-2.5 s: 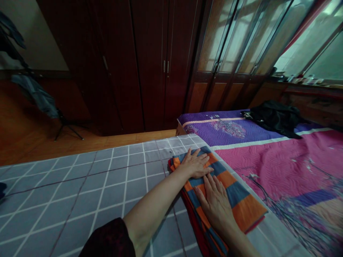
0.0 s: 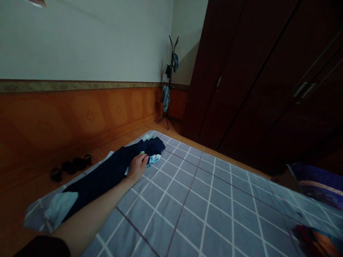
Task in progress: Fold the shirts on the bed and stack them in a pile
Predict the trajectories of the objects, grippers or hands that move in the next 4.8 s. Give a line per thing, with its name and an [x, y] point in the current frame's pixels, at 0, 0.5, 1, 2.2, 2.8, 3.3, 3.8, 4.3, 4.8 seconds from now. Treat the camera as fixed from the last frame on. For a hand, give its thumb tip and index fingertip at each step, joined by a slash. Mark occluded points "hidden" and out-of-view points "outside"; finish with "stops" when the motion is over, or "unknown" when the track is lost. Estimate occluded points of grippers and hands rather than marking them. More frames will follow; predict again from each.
navy polo shirt with blue-white sleeve stripes: [110, 173] [132, 190] [143, 201] [236, 216] [222, 216] [214, 216] [211, 213] [225, 215] [231, 193]
left hand: [148, 157]/[149, 157] [183, 227]/[184, 230] [156, 170]/[158, 162] outside [187, 236]/[194, 221] [180, 202]/[176, 203] [188, 215]/[182, 215] [183, 191]/[180, 190] unknown

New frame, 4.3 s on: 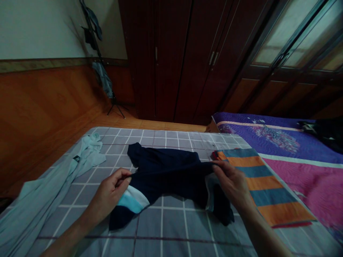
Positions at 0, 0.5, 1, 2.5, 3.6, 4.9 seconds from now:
navy polo shirt with blue-white sleeve stripes: [169, 175] [168, 159] [166, 140] [159, 194] [160, 184] [159, 182]

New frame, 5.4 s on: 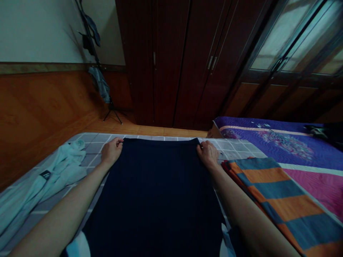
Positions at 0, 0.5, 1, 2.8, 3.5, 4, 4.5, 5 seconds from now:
navy polo shirt with blue-white sleeve stripes: [158, 200] [159, 200] [160, 201] [158, 237] [158, 237] [155, 253] outside outside
left hand: [121, 142]/[123, 140] [126, 143]/[128, 138] [135, 152]/[134, 143] [94, 235]/[105, 202] outside outside unknown
right hand: [199, 145]/[200, 147] [194, 146]/[196, 142] [180, 155]/[185, 144] unknown

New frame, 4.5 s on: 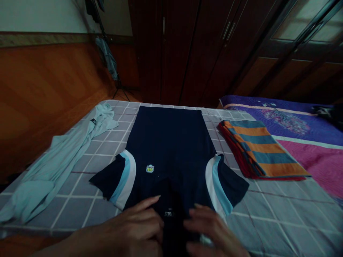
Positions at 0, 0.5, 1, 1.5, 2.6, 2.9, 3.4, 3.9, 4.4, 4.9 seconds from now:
navy polo shirt with blue-white sleeve stripes: [170, 166] [171, 167] [167, 163] [167, 161] [166, 159] [167, 159] [168, 159] [170, 156] [170, 153] [173, 151]
left hand: [153, 249]/[159, 252] outside/[179, 216] [186, 206]/[200, 197] [220, 190]/[227, 174] [205, 158]/[213, 151] [212, 182]/[218, 163] [207, 201]/[213, 162] [151, 150]/[156, 133] [103, 175]/[98, 178] [107, 160]/[103, 171]
right hand: [199, 242]/[186, 223] [203, 223]/[195, 203] [246, 187]/[248, 190] [254, 190]/[257, 190] [222, 204]/[215, 202] [219, 200]/[213, 196] [207, 189]/[211, 167] [195, 186]/[195, 161] [131, 220]/[122, 189] [133, 216]/[122, 190]

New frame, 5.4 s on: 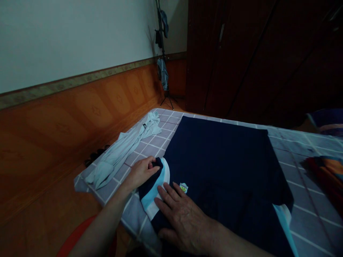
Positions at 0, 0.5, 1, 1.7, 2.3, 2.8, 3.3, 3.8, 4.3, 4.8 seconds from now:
left hand: [158, 167]/[157, 163] [152, 160]/[149, 163] [159, 167]/[157, 165] [153, 157]/[152, 153] [148, 176]/[145, 167] [148, 168]/[143, 172] [156, 203]/[164, 195] [161, 170]/[171, 168] [163, 156]/[166, 159] [162, 157]/[168, 156]
right hand: [160, 238]/[154, 201] [159, 238]/[154, 201] [160, 239]/[154, 201] [159, 239]/[154, 201] [159, 236]/[154, 197] [166, 208]/[162, 181] [185, 179]/[181, 166] [180, 189]/[172, 177] [176, 205]/[171, 205] [178, 205]/[172, 202]

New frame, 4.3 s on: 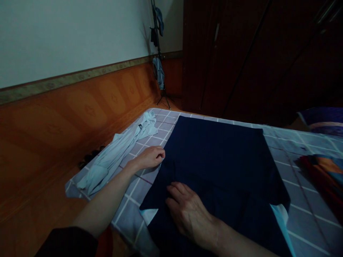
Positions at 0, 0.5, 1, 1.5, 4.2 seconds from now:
navy polo shirt with blue-white sleeve stripes: [217, 182] [216, 180] [214, 179] [210, 186] [214, 184]
left hand: [160, 157]/[163, 161] [159, 158]/[165, 158] [172, 165]/[176, 167] [180, 181]/[189, 165] [160, 195]/[169, 205]
right hand: [174, 209]/[169, 209] [176, 208]/[169, 206] [174, 210]/[170, 213] [166, 219]/[171, 216] outside

